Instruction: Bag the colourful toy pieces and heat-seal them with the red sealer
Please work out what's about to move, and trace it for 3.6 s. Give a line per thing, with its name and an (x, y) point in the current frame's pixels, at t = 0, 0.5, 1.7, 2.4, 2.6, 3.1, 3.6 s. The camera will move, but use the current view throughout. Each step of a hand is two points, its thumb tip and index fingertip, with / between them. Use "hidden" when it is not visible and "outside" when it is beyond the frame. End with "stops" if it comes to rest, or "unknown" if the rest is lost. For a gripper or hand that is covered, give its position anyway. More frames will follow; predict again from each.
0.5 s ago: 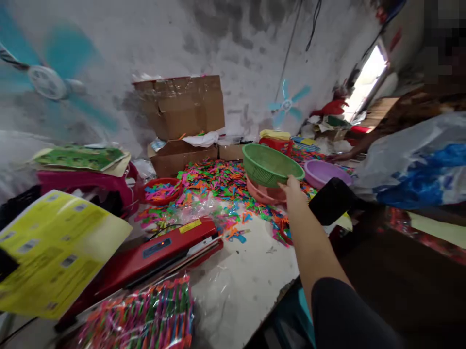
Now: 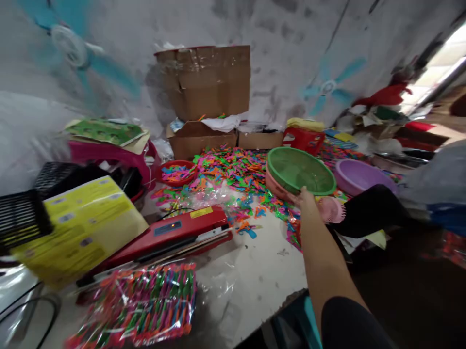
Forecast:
stack of black plastic racks with yellow label sheet: hidden hidden (60, 210) (44, 220) (39, 223) stops
clear bag of colourful toys: (138, 305) (138, 305) (138, 305) (138, 305) (138, 305) (167, 310) (148, 321)
right hand: (304, 187)/(297, 186) (244, 234)/(237, 250) (245, 274)/(241, 277) unknown

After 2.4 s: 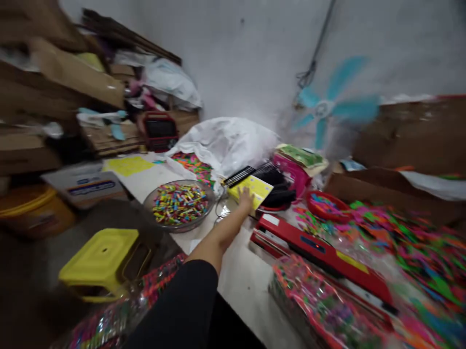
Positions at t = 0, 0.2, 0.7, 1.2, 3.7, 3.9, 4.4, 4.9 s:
clear bag of colourful toys: (320, 305) (320, 305) (318, 305) (298, 294) (301, 332) (299, 334) (302, 327) (302, 328)

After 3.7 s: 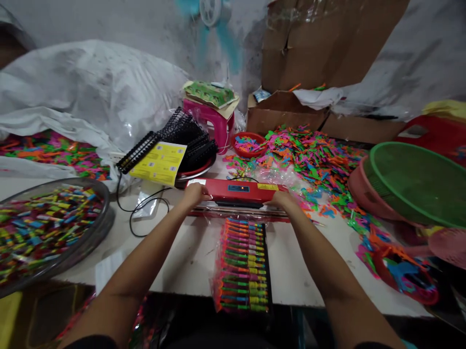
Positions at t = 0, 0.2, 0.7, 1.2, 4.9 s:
clear bag of colourful toys: (242, 262) (242, 263) (244, 255) (244, 256) (373, 275)
left hand: (209, 198)/(208, 195) (208, 197)/(206, 196) (207, 191)/(206, 186) (204, 191)/(204, 187) (271, 179)/(270, 169)

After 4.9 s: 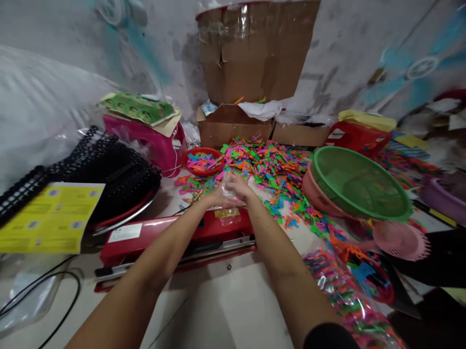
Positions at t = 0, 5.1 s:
left hand: (231, 201)/(229, 188) outside/(164, 325)

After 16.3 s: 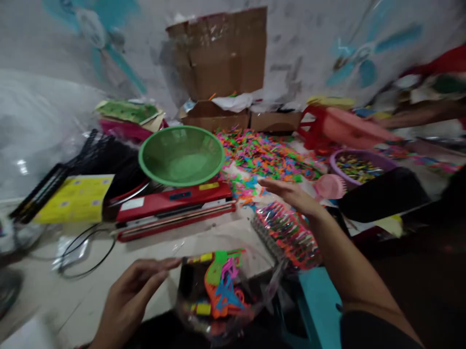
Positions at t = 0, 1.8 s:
clear bag of colourful toys: (221, 286) (200, 267)
left hand: (163, 280)/(160, 278) (156, 230)/(159, 233)
right hand: (276, 197)/(261, 184) (217, 209)/(215, 214)

